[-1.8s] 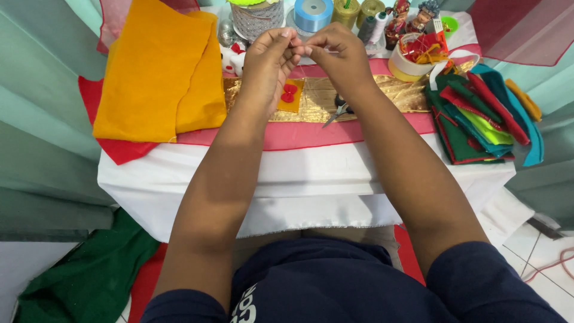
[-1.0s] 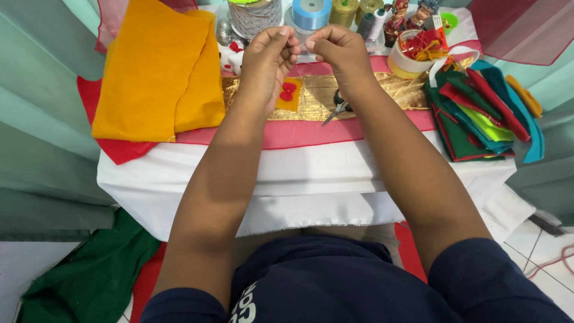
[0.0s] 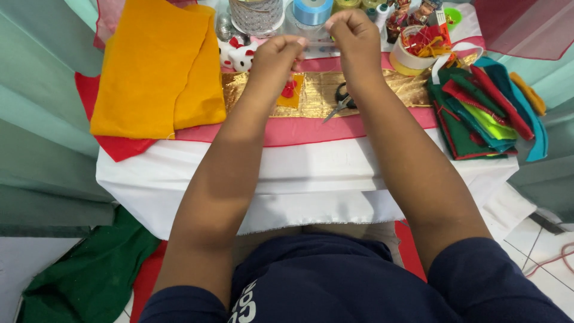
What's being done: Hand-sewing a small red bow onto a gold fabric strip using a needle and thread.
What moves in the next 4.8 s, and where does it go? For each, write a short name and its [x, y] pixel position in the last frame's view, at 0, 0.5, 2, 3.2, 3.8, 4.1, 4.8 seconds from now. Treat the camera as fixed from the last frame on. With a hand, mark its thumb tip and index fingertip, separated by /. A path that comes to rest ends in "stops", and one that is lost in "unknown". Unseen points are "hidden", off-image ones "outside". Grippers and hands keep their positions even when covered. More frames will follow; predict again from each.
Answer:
thin white thread with needle: [316, 38] [299, 48] [305, 45] [301, 39] [304, 39] [303, 37] [296, 48]
left hand: [301, 43]/[309, 44] [297, 37]/[305, 40] [298, 47]/[307, 48] [293, 30]/[295, 34] [297, 34]/[299, 38] [292, 34]/[293, 39] [290, 34]/[291, 38]
right hand: [330, 23]/[329, 28] [304, 49]/[303, 54] [314, 49]/[313, 53] [313, 35]/[314, 38] [310, 36]/[310, 37] [315, 33]/[314, 32] [305, 56]/[303, 57]

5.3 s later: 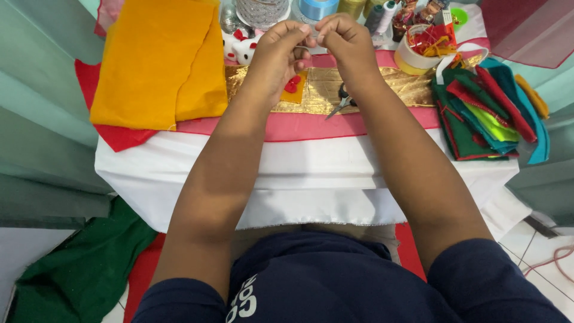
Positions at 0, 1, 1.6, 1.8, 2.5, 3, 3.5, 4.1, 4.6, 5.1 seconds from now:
left hand: [308, 29]/[310, 36] [305, 29]/[307, 33] [309, 34]/[313, 36] [304, 30]/[306, 32] [298, 24]/[300, 25] [305, 33]/[309, 33] [307, 31]/[311, 35] [306, 30]/[309, 38] [305, 31]/[307, 36] [297, 28]/[299, 31]
right hand: [322, 36]/[319, 41] [323, 35]/[322, 37] [320, 25]/[322, 28] [324, 26]/[326, 15] [312, 32]/[313, 36] [325, 24]/[327, 29] [323, 30]/[325, 34] [314, 28]/[316, 33] [316, 30]/[317, 33] [308, 36]/[312, 35]

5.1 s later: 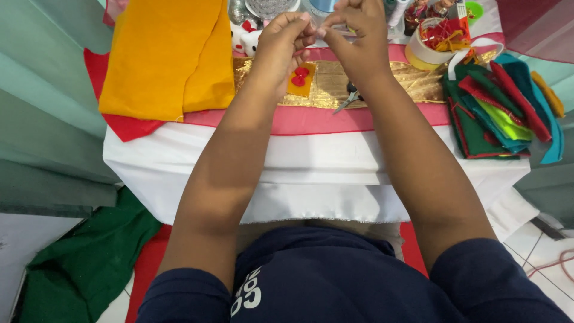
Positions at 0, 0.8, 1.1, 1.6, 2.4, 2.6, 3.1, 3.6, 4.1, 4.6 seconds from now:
thin white thread with needle: [315, 29] [314, 32] [314, 33] [316, 33] [323, 22] [327, 22] [316, 36] [318, 37] [325, 25] [325, 22]
left hand: [308, 19]/[310, 23] [311, 21]/[313, 19] [308, 17]/[306, 8] [308, 18]/[306, 9] [308, 21]/[310, 13] [315, 22]/[324, 35] [311, 32]/[321, 44] [311, 40]/[304, 55] [318, 25]/[328, 27] [318, 26]/[326, 30]
right hand: [319, 28]/[324, 27] [314, 36]/[320, 35] [318, 34]/[323, 32] [321, 33]/[320, 29] [339, 14]/[339, 17] [341, 13]/[342, 19] [318, 36]/[317, 40] [326, 42]/[322, 43] [332, 21]/[330, 26] [330, 19]/[329, 21]

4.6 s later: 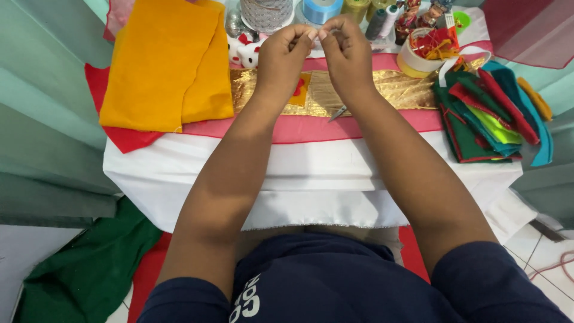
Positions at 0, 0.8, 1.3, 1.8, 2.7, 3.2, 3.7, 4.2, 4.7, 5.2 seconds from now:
left hand: [311, 38]/[318, 41] [313, 35]/[320, 45] [313, 33]/[320, 29] [312, 39]/[324, 26] [316, 40]/[318, 39] [310, 44]/[313, 51] [313, 39]/[320, 37] [311, 40]/[318, 37] [312, 44]/[311, 45] [308, 45]/[305, 49]

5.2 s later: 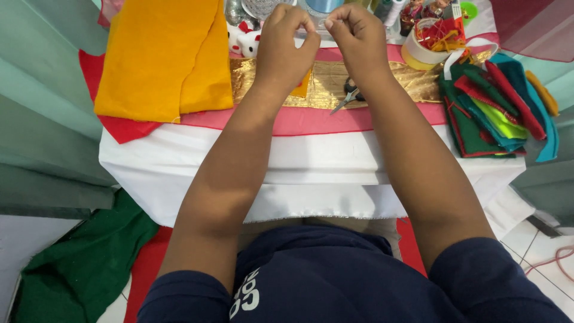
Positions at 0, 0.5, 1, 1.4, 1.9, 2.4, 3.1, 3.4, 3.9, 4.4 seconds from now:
left hand: [311, 33]/[309, 37] [313, 29]/[321, 27] [315, 28]/[320, 27] [311, 28]/[315, 31] [307, 25]/[313, 27] [304, 21]/[308, 26] [299, 18]/[305, 23] [294, 17]/[299, 25] [302, 24]/[309, 28] [307, 23]/[315, 37]

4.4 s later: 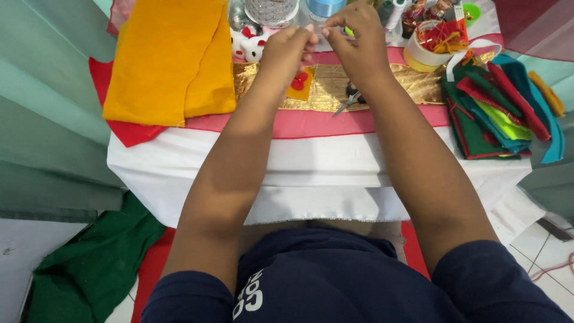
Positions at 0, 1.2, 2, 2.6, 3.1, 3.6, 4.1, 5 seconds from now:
left hand: [308, 30]/[317, 43] [306, 25]/[306, 30] [318, 34]/[321, 42] [315, 33]/[319, 38] [314, 33]/[322, 35] [313, 32]/[318, 38] [320, 38]/[320, 40] [314, 39]/[320, 42]
right hand: [326, 28]/[330, 31] [321, 41]/[322, 44] [333, 35]/[333, 37] [322, 29]/[323, 30] [325, 31]/[323, 34] [322, 29]/[318, 30] [328, 29]/[325, 35] [324, 38]/[330, 40]

